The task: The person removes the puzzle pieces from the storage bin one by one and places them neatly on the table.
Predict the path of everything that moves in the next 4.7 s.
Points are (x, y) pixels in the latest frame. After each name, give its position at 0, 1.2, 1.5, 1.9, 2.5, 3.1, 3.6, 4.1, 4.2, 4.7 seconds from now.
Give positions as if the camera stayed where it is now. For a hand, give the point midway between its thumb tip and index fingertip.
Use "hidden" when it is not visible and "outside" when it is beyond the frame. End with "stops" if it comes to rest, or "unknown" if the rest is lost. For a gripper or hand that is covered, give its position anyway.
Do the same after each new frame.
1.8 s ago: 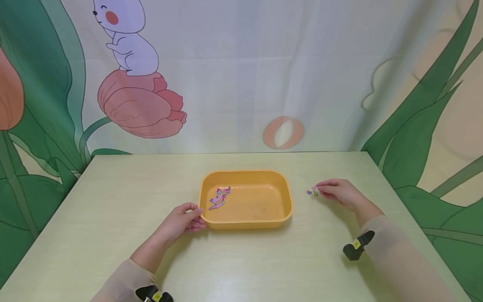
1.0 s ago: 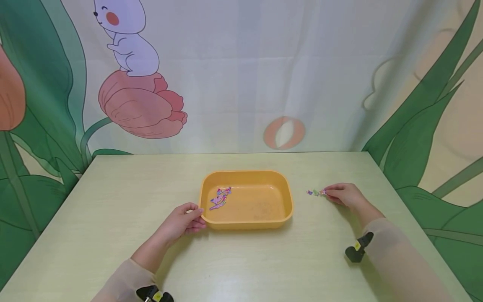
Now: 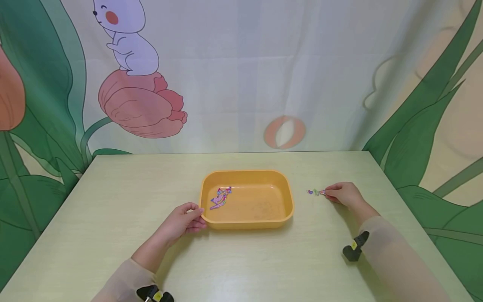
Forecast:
right hand: (319, 187) (310, 182) (297, 177) (280, 177) (255, 179) (236, 181) (233, 184) (233, 189) (233, 189) (234, 195)

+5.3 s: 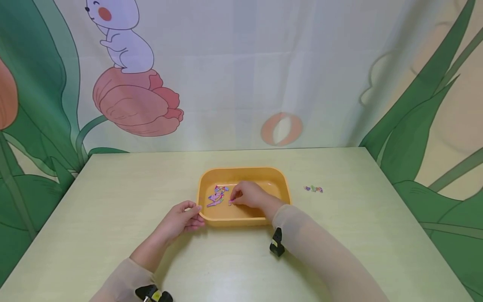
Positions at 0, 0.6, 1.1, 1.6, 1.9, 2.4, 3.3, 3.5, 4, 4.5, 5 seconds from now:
pink and purple puzzle piece: (232, 201) (229, 203) (233, 197) (246, 193) (253, 190) (268, 186) (285, 186) (288, 186) (299, 187) (307, 187) (316, 189)
right hand: (232, 198) (231, 199) (235, 192) (247, 189) (255, 185) (269, 183) (284, 182) (287, 182) (297, 183) (304, 183) (312, 185)

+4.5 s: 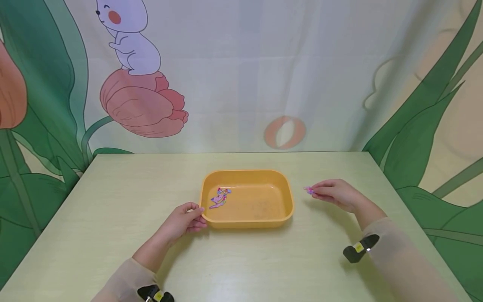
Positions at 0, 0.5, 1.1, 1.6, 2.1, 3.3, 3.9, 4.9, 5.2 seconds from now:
pink and purple puzzle piece: (310, 190) (319, 192) (327, 192) (329, 192) (328, 193) hidden hidden hidden (326, 194)
right hand: (307, 186) (315, 188) (323, 187) (325, 188) (324, 188) (318, 184) (303, 180) (273, 177) (262, 177)

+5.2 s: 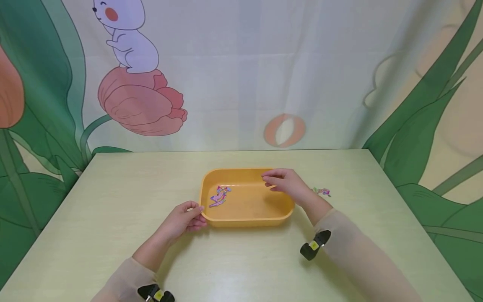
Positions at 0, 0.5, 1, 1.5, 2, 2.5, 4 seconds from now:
blue and pink puzzle piece: (228, 189) (228, 189) (228, 189) (228, 189) (228, 189) (228, 189) (231, 200)
right hand: (262, 175) (250, 177) (239, 177) (232, 176) (232, 181) (231, 184) (232, 197)

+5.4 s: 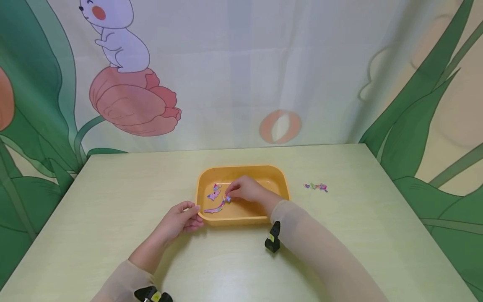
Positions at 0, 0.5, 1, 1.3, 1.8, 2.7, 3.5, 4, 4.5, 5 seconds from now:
blue and pink puzzle piece: (227, 199) (231, 191) (243, 190) (248, 190) (252, 188) (262, 183) (274, 182) (280, 181) (289, 182) (296, 181)
right hand: (228, 192) (233, 185) (243, 184) (247, 183) (252, 182) (261, 179) (272, 177) (278, 176) (285, 176) (292, 176)

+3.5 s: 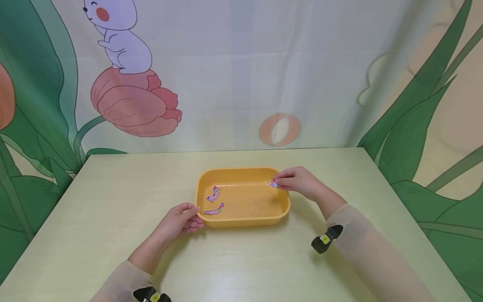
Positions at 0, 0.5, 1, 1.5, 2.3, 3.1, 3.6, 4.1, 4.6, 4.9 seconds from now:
blue and pink puzzle piece: (273, 185) (279, 183) (288, 184) (296, 184) (308, 188) (308, 193) stops
right hand: (271, 179) (277, 178) (285, 178) (291, 178) (304, 181) (304, 187) (304, 187) (305, 186) (305, 183) (302, 179)

